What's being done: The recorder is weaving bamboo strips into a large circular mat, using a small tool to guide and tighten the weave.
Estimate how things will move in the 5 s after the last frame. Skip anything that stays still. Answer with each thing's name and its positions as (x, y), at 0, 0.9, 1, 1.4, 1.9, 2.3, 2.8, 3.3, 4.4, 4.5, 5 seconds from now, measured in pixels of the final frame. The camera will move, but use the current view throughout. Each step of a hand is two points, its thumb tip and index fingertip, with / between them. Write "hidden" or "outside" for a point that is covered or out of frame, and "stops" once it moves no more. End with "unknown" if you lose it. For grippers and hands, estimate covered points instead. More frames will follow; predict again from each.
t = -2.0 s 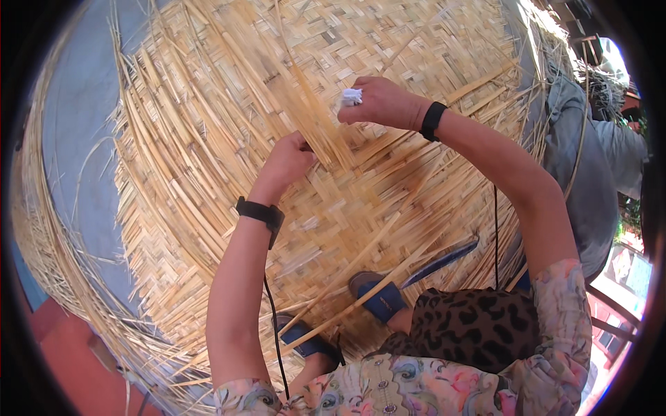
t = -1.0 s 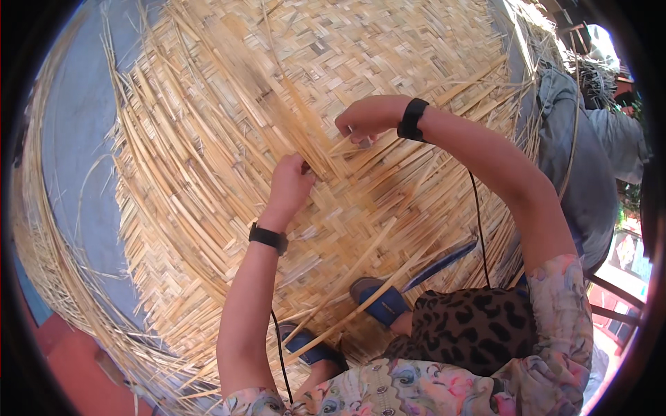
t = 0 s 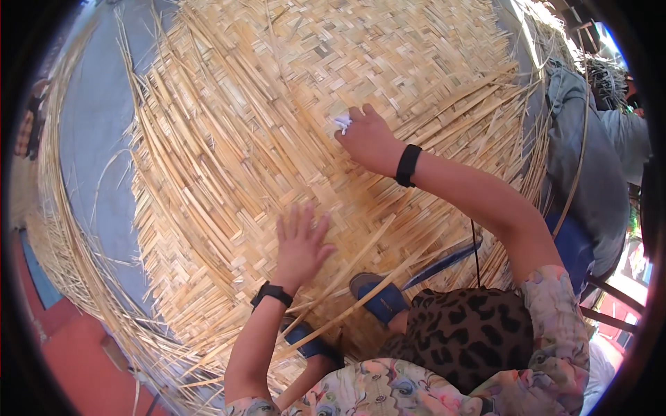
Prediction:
small grey weaving tool with white wrap: (342, 124) (401, 223) (391, 228) (398, 259) (461, 97) (348, 118) (301, 115) (313, 92) (360, 131) (358, 134) (344, 116)
long flat bamboo strip: (377, 290) (356, 302) (353, 304) (337, 306) (343, 220) (325, 192) (259, 72) (272, 75) (246, 195) (249, 222) (257, 213)
left hand: (330, 246)/(322, 212) (435, 296)/(441, 285) (431, 295)/(438, 286) (440, 302)/(442, 293) (295, 276)/(295, 216) (268, 235)/(277, 221) (251, 166)/(256, 158) (261, 153)/(271, 152) (222, 214)/(217, 213) (227, 240)/(222, 238) (228, 229)/(236, 230)
right hand: (351, 155)/(354, 151) (401, 255)/(399, 246) (398, 257)/(394, 247) (407, 282)/(397, 278) (453, 142)/(459, 133) (347, 173)/(319, 125) (298, 100)/(297, 110) (297, 106)/(293, 97) (352, 127)/(354, 127) (348, 134)/(351, 128) (339, 140)/(345, 136)

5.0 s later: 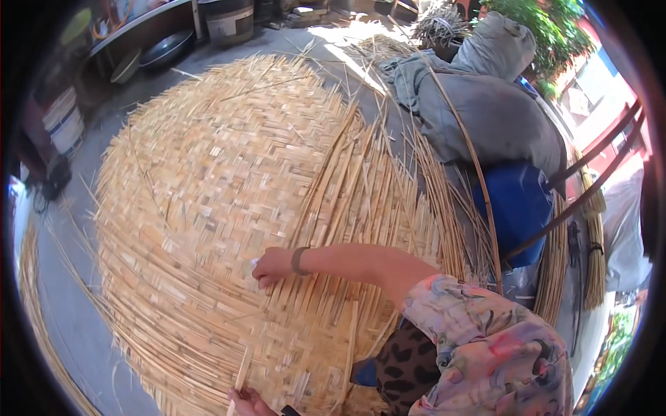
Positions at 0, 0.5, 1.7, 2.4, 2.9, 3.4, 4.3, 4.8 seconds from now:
small grey weaving tool with white wrap: (256, 264) (255, 261) (245, 261) (246, 265) (251, 268) (234, 342) (242, 339) (238, 333)
long flat bamboo strip: (243, 369) (242, 367) (235, 381) (236, 379) (236, 386) (218, 412) (226, 352) outside
left hand: (232, 390)/(239, 388) (228, 388)/(231, 383) (226, 402)/(231, 393) (227, 386)/(232, 383) (233, 370)/(231, 367) (210, 395)/(203, 385) (194, 349)/(210, 345) outside
right hand: (264, 285)/(268, 278) (264, 288)/(268, 281) (257, 287)/(260, 279) (259, 295)/(260, 283) (267, 296)/(267, 286) (248, 359)/(240, 354) (244, 352)/(240, 344) (244, 353)/(235, 351)

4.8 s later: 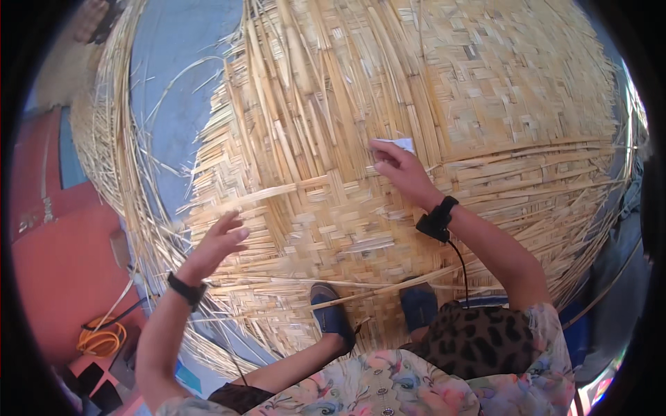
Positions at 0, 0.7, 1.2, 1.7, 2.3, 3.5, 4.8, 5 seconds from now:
small grey weaving tool with white wrap: (393, 150) (360, 156) (334, 162) (338, 167) (335, 165) (352, 167) (339, 159) (339, 168)
long flat bamboo strip: (265, 193) (247, 187) (238, 205) (245, 238) (245, 243) (268, 215) (240, 218) (233, 232)
bunch of bamboo strip ends: hidden (261, 135) (261, 135) (261, 135) (222, 139) (267, 139) (267, 117) (280, 97)
left hand: (246, 228)/(245, 218) (267, 204)/(275, 194) (271, 187)/(270, 170) (268, 191)/(269, 176) (246, 191)/(244, 182) (281, 198)/(281, 192) (272, 169)/(275, 160) (277, 152)/(294, 155)

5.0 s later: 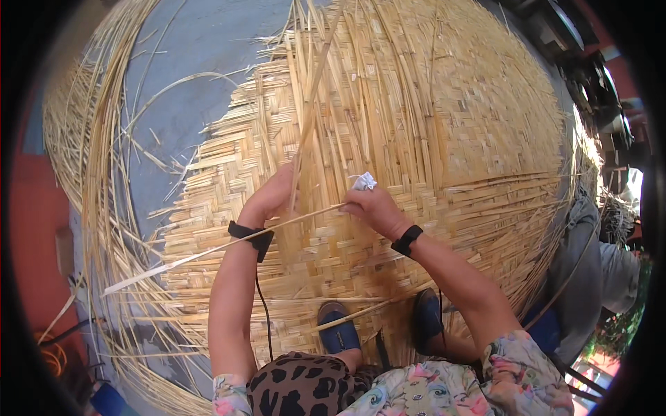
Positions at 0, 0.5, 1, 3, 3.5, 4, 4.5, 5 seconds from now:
small grey weaving tool with white wrap: (364, 182) (353, 178) (352, 179) (321, 154) (259, 98) outside (386, 276) (393, 252)
long flat bamboo strip: (239, 240) (310, 88) (317, 94) hidden hidden hidden hidden hidden
thin bamboo strip: (380, 306) (380, 306) (380, 306) hidden hidden hidden (364, 310) (372, 277)
bunch of bamboo strip ends: (308, 109) (295, 124) (284, 150) (284, 150) (286, 104) (372, 9) (293, 132) (293, 132)
left hand: (299, 160)/(307, 169) (303, 155)/(320, 161) (255, 213)/(254, 204) (276, 222)/(274, 215) (269, 203)/(271, 202) (270, 200)/(278, 196) (266, 200)/(262, 193) (297, 217)/(293, 193)
right hand: (348, 204)/(351, 203) (346, 192)/(347, 186) (349, 193)/(342, 183) (287, 162)/(297, 140) (266, 81)/(251, 80) outside (388, 286)/(378, 278) (392, 271)/(393, 266)

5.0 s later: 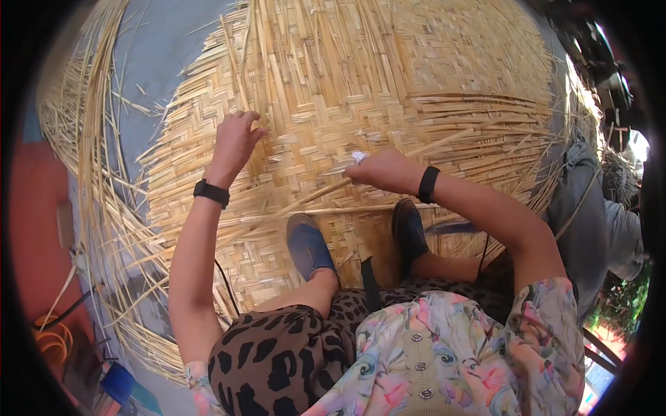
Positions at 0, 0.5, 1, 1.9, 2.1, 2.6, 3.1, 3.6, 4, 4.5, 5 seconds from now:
small grey weaving tool with white wrap: (359, 158) (552, 114) (531, 197) (501, 261) (493, 254) hidden hidden hidden hidden hidden hidden
thin bamboo strip: (338, 184) (404, 166) (416, 157) hidden hidden (380, 143) stops
long curved bamboo strip: hidden hidden hidden (513, 246) (512, 237) (575, 232) hidden hidden hidden hidden (297, 6)
left hand: (260, 129)/(254, 106) (315, 209)/(319, 195) (305, 161)/(309, 141) (365, 250)/(386, 233) (369, 256)/(383, 246) (328, 227)/(339, 216) (391, 201)/(429, 148) unknown
right hand: (360, 179)/(361, 174) (537, 136)/(530, 112) unknown

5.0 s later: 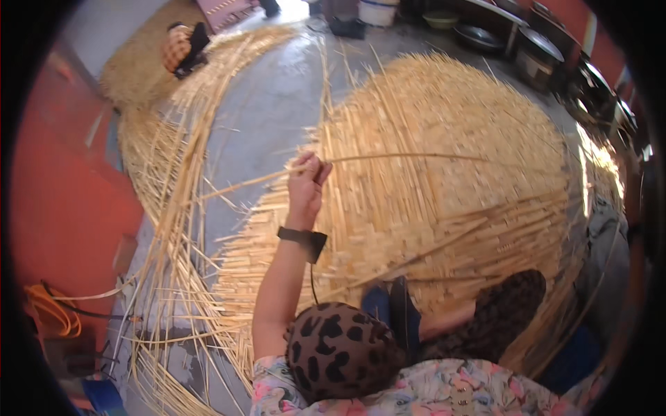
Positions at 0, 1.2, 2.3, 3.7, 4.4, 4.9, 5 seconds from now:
small grey weaving tool with white wrap: hidden (401, 182) (456, 196) (412, 195) (396, 214) (410, 194) (415, 199)
long curved bamboo strip: (349, 158) (373, 205) (408, 215) (400, 163) (393, 183) (381, 202) (382, 221)
left hand: (314, 159)/(311, 153) (365, 203)/(359, 202) (406, 226)/(396, 208) (369, 215)/(368, 215) (369, 211)/(370, 209) (346, 172)/(335, 170) (347, 204)/(337, 198)
right hand: (626, 176)/(625, 154) (390, 203)/(389, 202) (447, 218)/(446, 216) (400, 200)/(401, 206) (399, 207)/(395, 210) (404, 203)/(403, 202) (409, 217)/(409, 215)

